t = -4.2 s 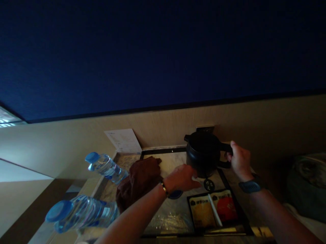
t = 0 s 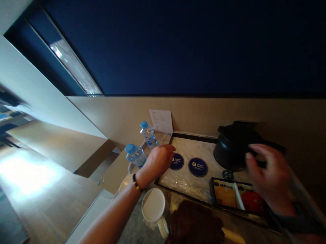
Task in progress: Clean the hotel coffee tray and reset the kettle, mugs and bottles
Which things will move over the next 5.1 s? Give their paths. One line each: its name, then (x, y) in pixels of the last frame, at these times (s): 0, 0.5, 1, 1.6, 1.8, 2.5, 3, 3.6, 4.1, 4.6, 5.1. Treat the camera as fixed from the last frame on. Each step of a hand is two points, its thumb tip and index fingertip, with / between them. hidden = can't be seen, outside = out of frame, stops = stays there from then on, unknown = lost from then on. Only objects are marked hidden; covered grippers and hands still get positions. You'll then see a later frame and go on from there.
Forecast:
water bottle with blue cap: (149, 135) (149, 135) (149, 135) (149, 135) (149, 135) (152, 127) (207, 133) (197, 144) (201, 132) (196, 133) (196, 133)
water bottle with blue cap: (136, 156) (136, 156) (136, 156) (136, 156) (136, 156) (136, 156) (136, 156) (136, 156) (139, 158) (146, 139) (182, 142)
left hand: (172, 152)/(175, 152) (187, 154)/(189, 153) (181, 164)/(184, 165) (127, 159)/(133, 161) (123, 140)/(123, 127) (151, 98)/(144, 101) (210, 63)/(201, 83) (206, 137)/(205, 128) (138, 160)/(139, 144) (144, 122)/(137, 117) (186, 92)/(172, 102)
right hand: (247, 157)/(249, 147) (200, 175)/(197, 167) (200, 175)/(196, 168) (188, 169)/(187, 168) (154, 147)/(159, 133) (150, 141)/(155, 133) (203, 148)/(198, 138) (193, 145)/(197, 141) (196, 136)/(202, 133) (162, 156)/(170, 134) (174, 158)/(177, 148)

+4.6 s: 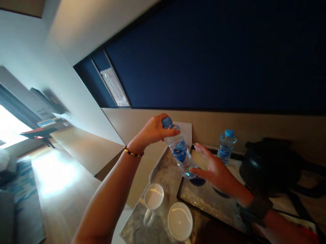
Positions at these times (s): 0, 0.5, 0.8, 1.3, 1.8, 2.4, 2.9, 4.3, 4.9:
water bottle with blue cap: (179, 148) (217, 154) (207, 142) (200, 140) stops
left hand: (179, 133)/(171, 128) (224, 109)/(208, 117) (214, 128)/(206, 124) (205, 133)/(203, 129) (206, 133)/(204, 129) (207, 135)/(204, 128) (184, 169)/(188, 170) (170, 199)/(162, 214) (155, 230)/(153, 243)
right hand: (195, 167)/(199, 146) (213, 169)/(210, 160) (216, 161)/(218, 153) (218, 153)/(225, 150) (217, 153)/(222, 150) (216, 155)/(223, 150) (220, 184)/(217, 178) (205, 205)/(202, 189) (182, 241)/(183, 202)

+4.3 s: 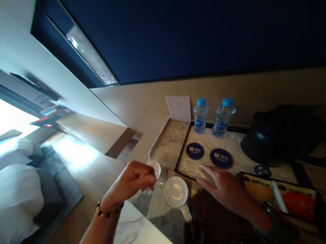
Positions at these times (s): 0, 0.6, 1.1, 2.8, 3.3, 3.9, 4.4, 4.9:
white mug: (177, 192) (178, 192) (205, 179) hidden (279, 205) (234, 141) (218, 153) (220, 154)
left hand: (160, 180)/(153, 192) (149, 203)/(148, 212) unknown
right hand: (200, 179)/(198, 164) (177, 206)/(178, 176) (199, 187)/(211, 163) unknown

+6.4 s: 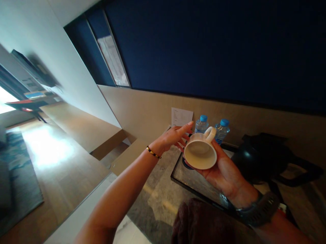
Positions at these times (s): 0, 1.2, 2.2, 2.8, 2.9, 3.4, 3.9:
brown cleaning cloth: (201, 224) (201, 224) (201, 224) (201, 224) (201, 224) (182, 209) (167, 155)
white mug: (201, 152) (191, 152) stops
left hand: (193, 122)/(195, 136) (186, 165)/(188, 168) (182, 174)/(183, 176) (166, 171)/(161, 180) (174, 182)/(170, 189) (173, 213)/(180, 201) (176, 157)/(178, 151)
right hand: (208, 135)/(194, 137) (193, 169)/(194, 159) (202, 181)/(195, 185) (201, 180)/(197, 183) (198, 182)/(195, 180) (198, 182)/(193, 177) (187, 186)/(185, 177)

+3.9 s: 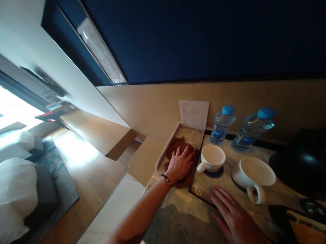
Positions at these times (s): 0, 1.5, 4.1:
brown cleaning cloth: (181, 161) outside (168, 186)

